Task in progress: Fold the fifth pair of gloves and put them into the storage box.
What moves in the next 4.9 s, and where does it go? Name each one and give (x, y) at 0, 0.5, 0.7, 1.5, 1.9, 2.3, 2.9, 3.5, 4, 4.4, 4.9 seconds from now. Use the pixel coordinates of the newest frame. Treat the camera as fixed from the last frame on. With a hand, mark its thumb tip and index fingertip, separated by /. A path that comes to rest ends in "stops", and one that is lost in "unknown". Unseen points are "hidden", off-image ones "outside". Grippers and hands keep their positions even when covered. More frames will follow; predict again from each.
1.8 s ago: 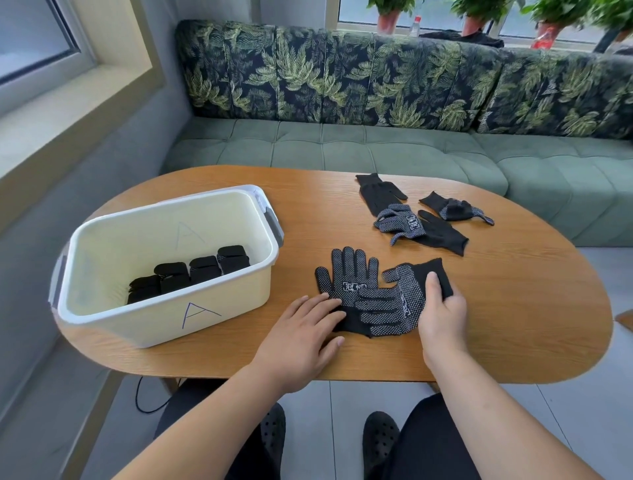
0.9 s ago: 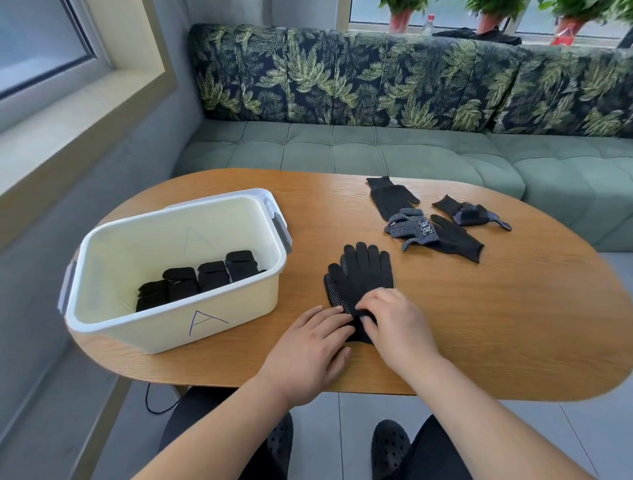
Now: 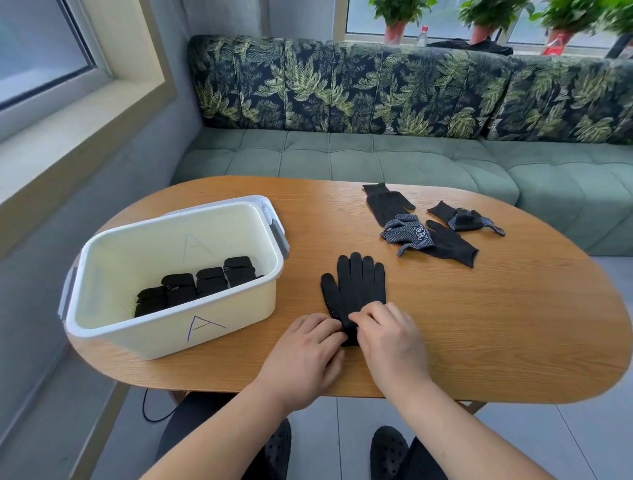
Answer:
black dotted work glove: (358, 295) (358, 295) (358, 297) (350, 298) (347, 296) (348, 311) (355, 314) stops
left hand: (340, 350)/(344, 337) (339, 348)/(341, 339) (338, 350)/(340, 338) (336, 350)/(340, 337) (336, 350)/(340, 332) (337, 348)/(339, 324) (348, 339)/(331, 300) (345, 351)/(337, 343) (347, 356)/(345, 346) (347, 357)/(344, 345) (352, 358)/(343, 321)
right hand: (368, 328)/(358, 316) (365, 335)/(356, 324) (365, 337)/(355, 325) (339, 285)/(347, 265) (329, 280)/(343, 254) (333, 295)/(344, 265) (362, 335)/(369, 301) (359, 359)/(364, 346) (368, 360)/(368, 353) (372, 355)/(372, 355) (365, 363)/(367, 352)

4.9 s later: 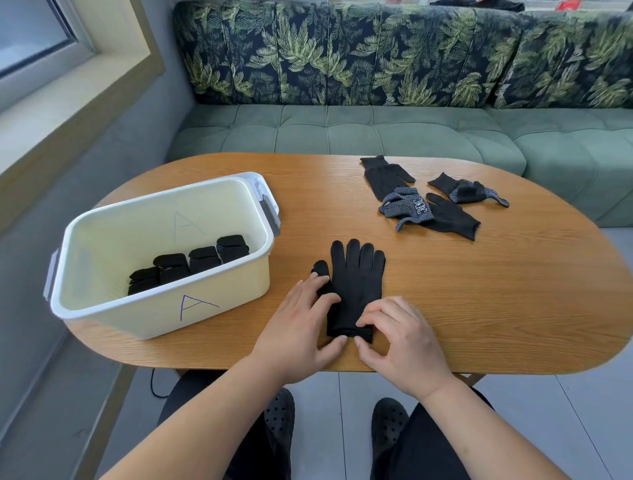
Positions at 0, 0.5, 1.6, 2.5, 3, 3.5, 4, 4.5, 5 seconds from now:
left hand: (347, 334)/(338, 298) (351, 336)/(335, 277) (338, 329)/(340, 315) (332, 309)/(333, 296) (339, 315)/(335, 298) (336, 316)/(335, 298) (331, 313)/(333, 289) (331, 304)/(331, 281) (345, 319)/(343, 292)
right hand: (361, 338)/(363, 327) (362, 339)/(363, 328) (363, 327)/(365, 318) (374, 315)/(371, 302) (369, 319)/(364, 303) (372, 315)/(366, 300) (373, 312)/(372, 291) (383, 303)/(373, 286) (376, 307)/(375, 287)

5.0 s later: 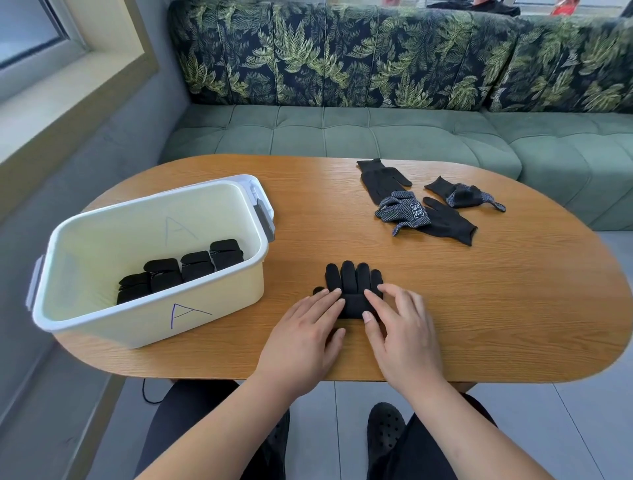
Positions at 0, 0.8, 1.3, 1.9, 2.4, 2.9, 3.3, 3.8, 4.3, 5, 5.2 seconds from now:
black dotted work glove: (353, 295) (354, 290) (355, 300) (351, 308) (356, 301) (355, 295) (349, 292) (348, 291) (355, 296) stops
left hand: (341, 327)/(339, 299) (358, 332)/(354, 287) (340, 326)/(344, 303) (328, 305)/(328, 289) (351, 334)/(352, 309) (355, 332)/(348, 287) (350, 327)/(340, 281) (344, 317)/(337, 276) (319, 301)/(319, 291) (360, 291)/(341, 278) (360, 290)/(340, 279)
right hand: (372, 314)/(371, 293) (369, 327)/(364, 301) (374, 329)/(365, 303) (379, 309)/(375, 295) (391, 307)/(386, 290) (367, 319)/(369, 291) (363, 319)/(362, 283) (363, 317)/(363, 278) (386, 312)/(375, 300) (385, 306)/(369, 293) (395, 295)/(382, 285)

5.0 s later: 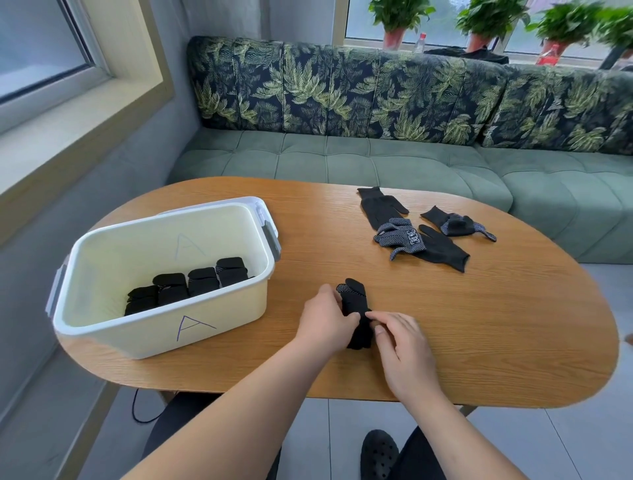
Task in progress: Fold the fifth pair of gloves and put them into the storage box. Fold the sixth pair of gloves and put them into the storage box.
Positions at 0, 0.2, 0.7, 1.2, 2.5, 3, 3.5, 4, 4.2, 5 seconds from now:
black dotted work glove: (356, 313) (355, 312) (351, 269) (272, 245) (142, 298) (145, 306) (143, 302) (140, 298) stops
left hand: (358, 311)/(340, 298) (358, 310)/(339, 299) (348, 270)/(330, 260) (259, 240)/(243, 236) (70, 251)/(100, 241) (78, 253)/(102, 243) (86, 248)/(109, 243) (159, 231)/(167, 217) (221, 224)/(223, 207) (380, 259)/(379, 240)
right hand: (382, 327)/(367, 314) (391, 316)/(379, 306) (374, 260)/(351, 260) (270, 238)/(282, 214) (125, 310)/(125, 284) (140, 309)/(134, 289) (147, 284)/(136, 284) (219, 240)/(203, 235) (265, 227)/(253, 217) (396, 262)/(395, 248)

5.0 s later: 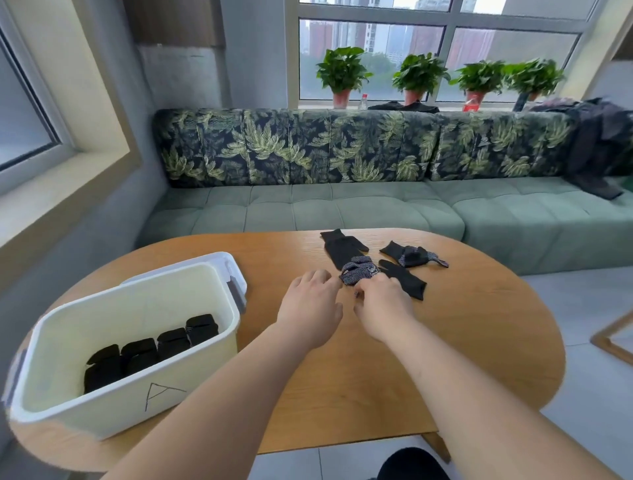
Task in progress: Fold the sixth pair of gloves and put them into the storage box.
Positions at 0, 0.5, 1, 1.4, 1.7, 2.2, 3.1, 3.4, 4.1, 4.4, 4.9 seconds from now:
black dotted work glove: (359, 270) (359, 270) (359, 270) (355, 274) (349, 282) (348, 301) (334, 301) (329, 258) (320, 309) (320, 307) (317, 302)
left hand: (340, 300)/(338, 282) (363, 307)/(359, 278) (361, 306)/(356, 283) (359, 309)/(359, 287) (355, 317)/(353, 299) (336, 321)/(338, 314) (305, 314)/(300, 297) (293, 319)/(285, 299) (327, 330)/(320, 309) (332, 322)/(322, 310) (339, 321)/(327, 292)
right hand: (356, 300)/(355, 287) (375, 306)/(382, 282) (369, 306)/(373, 286) (365, 309)/(366, 285) (363, 312)/(359, 287) (351, 316)/(355, 303) (341, 295)/(337, 265) (338, 270)/(325, 240) (351, 312)/(346, 294) (369, 297)/(381, 278) (361, 258)/(380, 248)

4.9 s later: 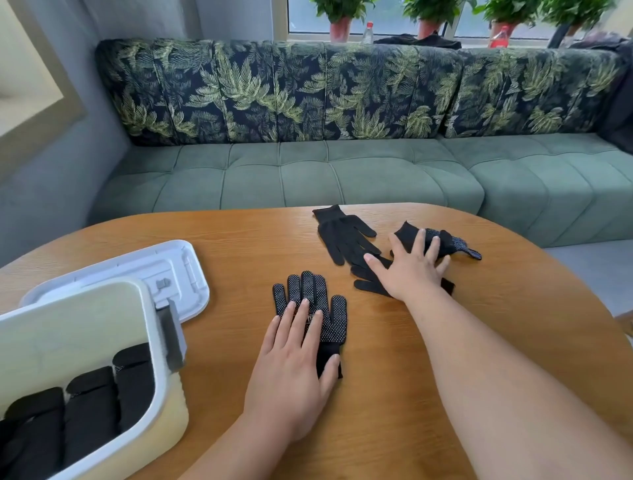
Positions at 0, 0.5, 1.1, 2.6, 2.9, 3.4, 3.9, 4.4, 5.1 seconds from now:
black dotted work glove: (312, 317) (312, 317) (312, 317) (262, 373) (259, 379) (256, 394) stops
black dotted work glove: (401, 278) (397, 281) (374, 316) (334, 353) (334, 368) (324, 417) (363, 412) (347, 383) (342, 412)
black work glove: (344, 235) (340, 234) (310, 256) (282, 283) stops
crumpled black dotted glove: (436, 242) (397, 236) (352, 260) (331, 295) stops
left hand: (337, 352)/(320, 306) (336, 349)/(318, 304) (318, 343)/(305, 311) (289, 418)/(282, 370) (295, 417)/(282, 361) (291, 439)/(278, 375) (290, 433)/(277, 374) (290, 434)/(280, 375) (289, 435)/(281, 376)
right hand: (367, 250)/(392, 234) (364, 252)/(366, 237) (335, 288)/(330, 269) (328, 353)/(344, 315) (355, 385)/(362, 354) (348, 334)/(343, 335) (399, 323)/(393, 322) (388, 288)/(380, 276) (325, 421)/(331, 372)

